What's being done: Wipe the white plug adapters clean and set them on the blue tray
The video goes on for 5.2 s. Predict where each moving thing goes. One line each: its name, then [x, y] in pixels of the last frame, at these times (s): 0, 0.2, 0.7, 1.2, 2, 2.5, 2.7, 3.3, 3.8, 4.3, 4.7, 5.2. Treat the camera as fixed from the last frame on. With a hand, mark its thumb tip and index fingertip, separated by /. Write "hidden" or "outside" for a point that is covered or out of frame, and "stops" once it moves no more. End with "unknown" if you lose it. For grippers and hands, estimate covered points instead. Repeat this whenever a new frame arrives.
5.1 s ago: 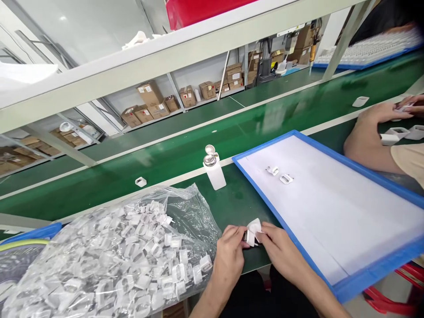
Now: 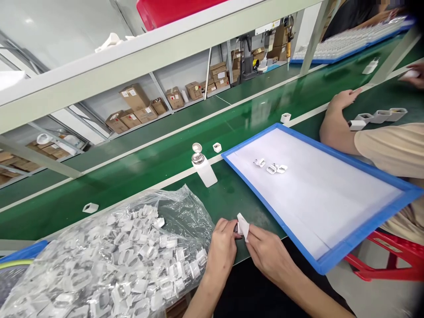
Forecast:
white wiping cloth: [243, 226] [240, 242] [241, 231] [242, 243] [268, 235] [254, 234] [256, 232] [256, 236] [257, 235] [246, 219] [259, 230] [232, 246]
white plug adapter: [237, 228] [237, 227] [237, 230] [239, 227] [238, 232] [238, 229] [239, 225] [238, 222] [233, 226] [236, 233] [228, 235] [220, 234]
left hand: [229, 230]/[242, 225] [232, 230]/[241, 223] [230, 230]/[243, 223] [230, 232]/[242, 223] [242, 235]/[243, 228] [250, 232]/[249, 227] [250, 230]/[247, 219] [236, 229]/[236, 217] [232, 228]/[231, 219] [226, 228]/[238, 234] [221, 235]/[231, 225] [216, 234]/[224, 227]
right hand: [247, 236]/[242, 240] [249, 252]/[238, 247] [251, 244]/[241, 239] [251, 250]/[239, 239] [277, 243]/[264, 228] [251, 252]/[236, 238] [251, 247]/[239, 230] [254, 252]/[243, 237] [263, 244]/[251, 230] [246, 229]/[243, 247] [257, 241]/[247, 238] [237, 265]/[217, 254]

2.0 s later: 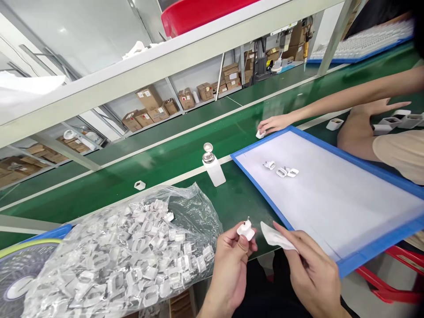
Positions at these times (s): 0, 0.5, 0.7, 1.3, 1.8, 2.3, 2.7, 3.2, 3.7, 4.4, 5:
white wiping cloth: [276, 237] [262, 234] [264, 232] [264, 237] [265, 236] [254, 219] [267, 231] [240, 242] [264, 224] [251, 236] [258, 233]
white plug adapter: [246, 231] [247, 228] [248, 224] [247, 221] [240, 225] [242, 232] [230, 236] [219, 234] [222, 227] [234, 225] [244, 224]
left hand: [250, 233]/[251, 227] [258, 232]/[257, 227] [258, 230]/[255, 220] [244, 229]/[245, 216] [240, 227]/[239, 218] [234, 226]/[246, 232] [229, 232]/[239, 224] [224, 230]/[232, 225] [229, 225]/[230, 219] [244, 229]/[240, 220] [249, 227]/[243, 218]
right hand: [285, 245]/[272, 229] [258, 251]/[244, 237] [259, 246]/[247, 229] [261, 252]/[251, 236] [271, 245]/[259, 231] [254, 228]/[251, 246] [265, 240]/[255, 237] [244, 261]/[225, 249] [263, 232]/[262, 240] [255, 251]/[239, 238] [267, 251]/[251, 243]

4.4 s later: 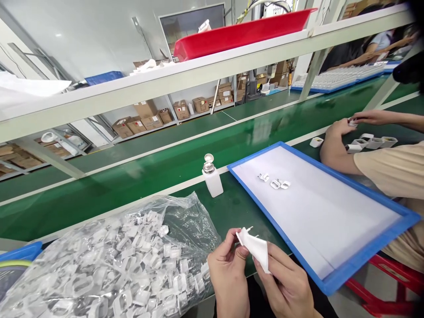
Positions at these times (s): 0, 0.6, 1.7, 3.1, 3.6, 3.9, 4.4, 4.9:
white wiping cloth: [256, 248] [264, 244] [322, 246] [336, 267] [337, 257] [337, 251] [338, 241] [276, 216]
white plug adapter: [242, 236] [243, 237] [266, 240] [270, 214] [267, 168] [264, 156] stops
left hand: [248, 241]/[243, 231] [253, 239]/[246, 229] [280, 238]/[267, 228] [289, 210]/[273, 202] [281, 167]/[282, 168] [284, 158]/[277, 153] [328, 221]/[322, 223] [239, 197]/[223, 189]
right hand: [260, 264]/[245, 250] [273, 263]/[258, 255] [339, 251]/[319, 229] [351, 270]/[324, 246] unknown

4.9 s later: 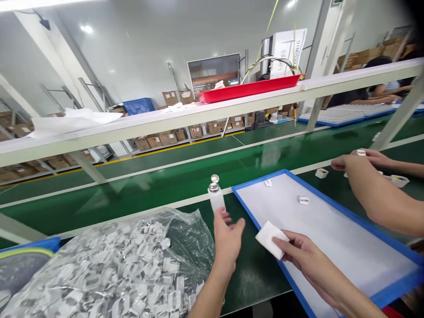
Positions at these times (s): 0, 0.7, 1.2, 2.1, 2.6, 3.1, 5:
white wiping cloth: [272, 239] [240, 192] [244, 192] [241, 195] [240, 195] hidden hidden
left hand: [240, 217]/[225, 208] [223, 203]/[222, 190] [218, 199]/[222, 187] [216, 197]/[221, 186] [216, 196]/[221, 185] [215, 197]/[221, 186] [148, 254]/[142, 247]
right hand: [272, 235]/[264, 239] [240, 184]/[237, 185] [247, 184]/[241, 184] [245, 186]/[239, 186] [244, 186]/[238, 186] unknown

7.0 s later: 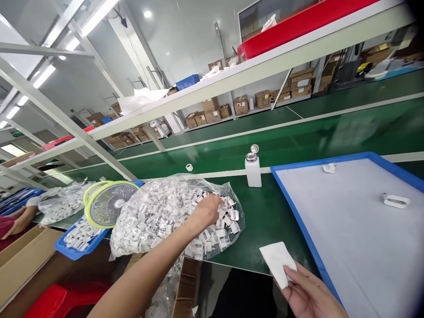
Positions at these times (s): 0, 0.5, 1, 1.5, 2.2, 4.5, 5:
white wiping cloth: [278, 262] [289, 253] [291, 236] [275, 248] [274, 253] hidden [300, 241]
white plug adapter: hidden [233, 208] [273, 240] [272, 234] [276, 235] [293, 170] [293, 170]
white plug adapter: hidden hidden hidden hidden hidden [234, 209] [277, 235]
left hand: [213, 214]/[224, 206] [239, 214]/[245, 213] [266, 244]/[271, 227] [263, 233]/[276, 234] [264, 237]/[279, 232] [230, 208]/[236, 212] [275, 236]/[275, 227]
right hand: [282, 267]/[281, 259] [294, 252]/[294, 253] [293, 249]/[287, 239] [278, 258]/[268, 248] [279, 270]/[268, 244] unknown

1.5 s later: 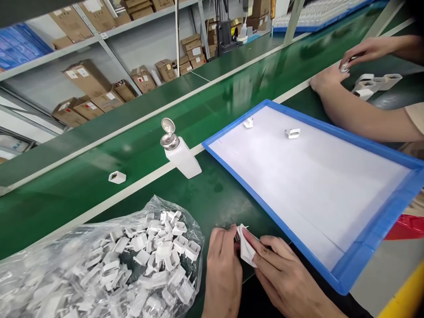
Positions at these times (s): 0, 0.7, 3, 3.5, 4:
white wiping cloth: [246, 246] [251, 261] hidden [270, 230] [249, 240]
white plug adapter: [238, 235] [244, 236] [233, 145] stops
white plug adapter: hidden hidden [181, 231] [242, 228] [241, 231]
left hand: [228, 239]/[241, 230] [231, 243]/[242, 225] [175, 237]/[186, 233] [242, 233]/[236, 220] [233, 231]/[244, 218]
right hand: [255, 258]/[241, 254] [263, 279]/[242, 258] unknown

